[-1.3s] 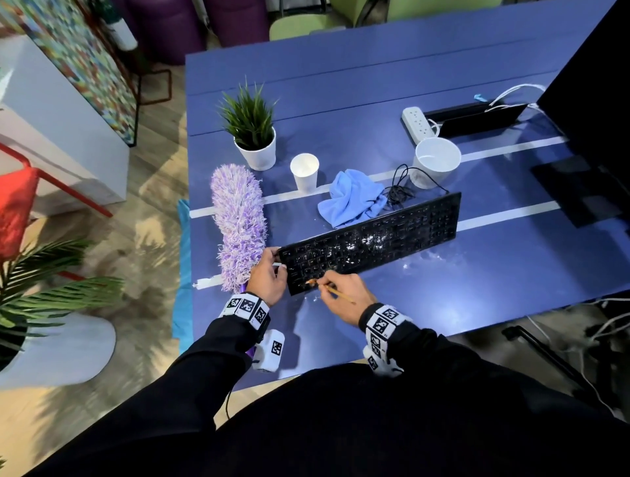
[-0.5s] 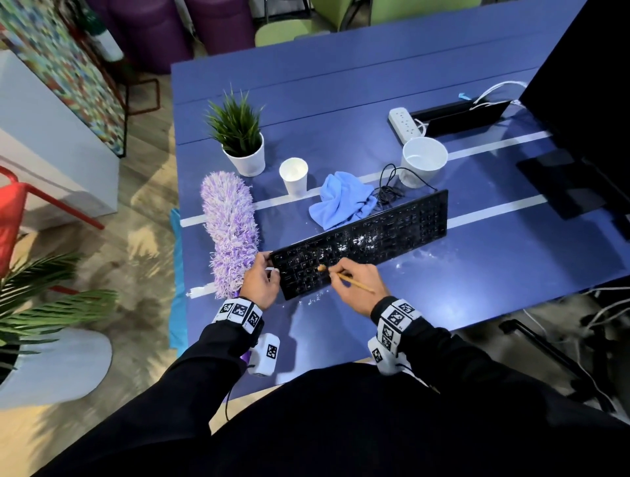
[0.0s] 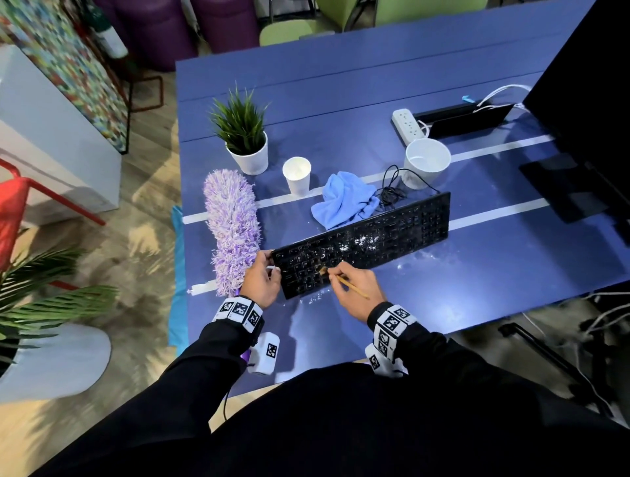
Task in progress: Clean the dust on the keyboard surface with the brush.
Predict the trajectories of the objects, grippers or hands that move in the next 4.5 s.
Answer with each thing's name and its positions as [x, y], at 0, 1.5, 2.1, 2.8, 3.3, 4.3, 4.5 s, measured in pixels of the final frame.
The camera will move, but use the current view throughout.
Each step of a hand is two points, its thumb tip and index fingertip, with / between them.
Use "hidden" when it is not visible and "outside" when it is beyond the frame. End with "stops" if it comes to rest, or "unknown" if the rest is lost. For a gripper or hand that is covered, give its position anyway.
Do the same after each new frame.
small wooden-handled brush: [345, 282] [315, 293] [321, 282] [329, 272] [323, 282] [343, 271] [336, 273]
right hand: [333, 278]/[331, 280] [302, 289]/[300, 288] [308, 276]/[307, 276] [315, 264]/[312, 261] [313, 277]/[312, 277] [332, 264]/[328, 265] [323, 267]/[319, 265]

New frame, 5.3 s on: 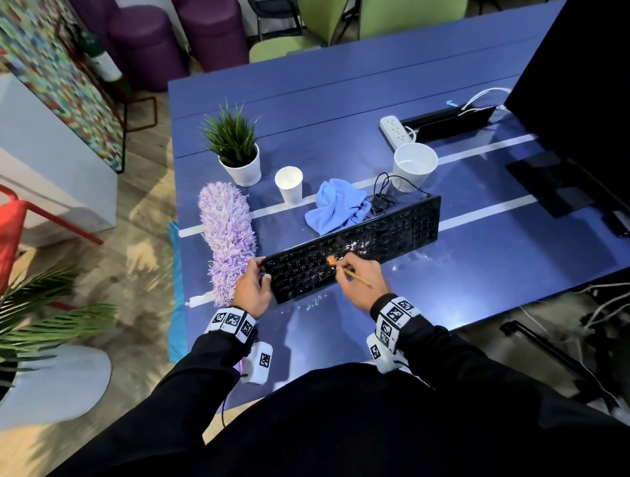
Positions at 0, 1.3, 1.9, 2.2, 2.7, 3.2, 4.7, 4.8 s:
small wooden-handled brush: [350, 272] [381, 257] [371, 263] [345, 279] [343, 278] [362, 275] [320, 298] [325, 287]
right hand: [340, 268]/[340, 270] [374, 251]/[371, 254] [362, 259]/[360, 262] [335, 276]/[333, 278] [333, 275]/[331, 278] [353, 270]/[350, 271] [308, 296]/[307, 297] [321, 287]/[316, 290]

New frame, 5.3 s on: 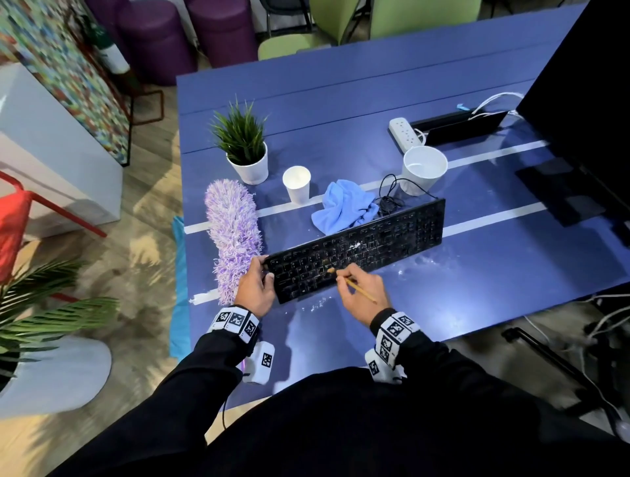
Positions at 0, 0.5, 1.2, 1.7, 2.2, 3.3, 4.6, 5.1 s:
small wooden-handled brush: [352, 284] [372, 273] [372, 265] [385, 255] [407, 243] [369, 264] [362, 270] [370, 268]
right hand: [338, 281]/[337, 282] [361, 268]/[357, 267] [359, 260]/[357, 259] [376, 251]/[373, 252] [401, 237]/[397, 238] [361, 261]/[356, 261] [354, 268]/[349, 267] [363, 264]/[361, 268]

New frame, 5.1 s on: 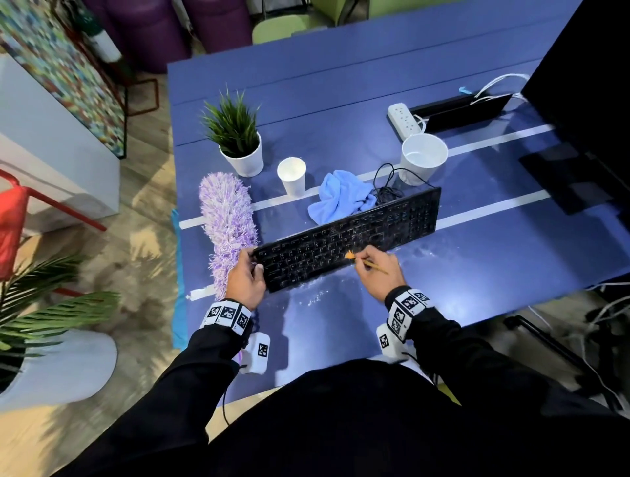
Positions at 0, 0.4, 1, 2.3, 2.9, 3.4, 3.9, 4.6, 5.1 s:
small wooden-handled brush: [366, 263] [371, 266] [386, 262] [328, 284] [326, 281] [323, 284] [331, 284] [380, 255] [365, 258]
right hand: [359, 258]/[358, 262] [359, 259]/[357, 261] [378, 257]/[374, 256] [320, 284]/[314, 285] [317, 279]/[316, 279] [309, 283]/[306, 282] [323, 280]/[319, 278] [373, 247]/[369, 247] [356, 250]/[352, 251]

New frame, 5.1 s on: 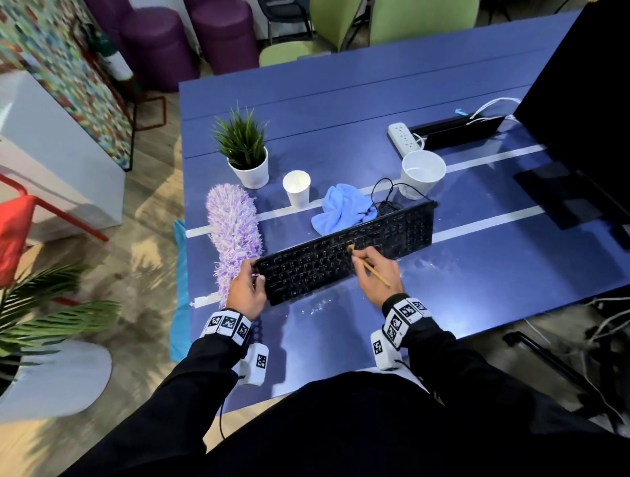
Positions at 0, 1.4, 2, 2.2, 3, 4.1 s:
small wooden-handled brush: [368, 267] [402, 252] [401, 258] [405, 254] [425, 236] [413, 253]
right hand: [359, 259]/[355, 259] [390, 246]/[388, 247] [391, 253]/[390, 256] [394, 247]/[392, 249] [415, 229]/[412, 229] [403, 249]/[401, 251]

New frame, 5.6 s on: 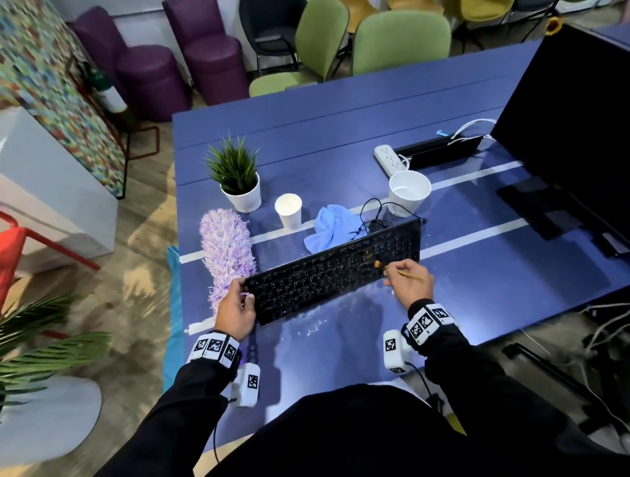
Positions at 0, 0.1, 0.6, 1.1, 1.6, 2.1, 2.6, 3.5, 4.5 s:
small wooden-handled brush: [398, 270] [388, 273] [400, 270] [384, 275] [382, 273] [375, 279] [378, 278] [367, 283] [369, 279]
right hand: [388, 268]/[386, 270] [375, 271]/[374, 273] [389, 263]/[384, 267] [373, 267]/[370, 270] [369, 269]/[366, 273] [362, 273]/[360, 277] [366, 274]/[364, 279] [353, 277]/[350, 279] [356, 273]/[354, 275]

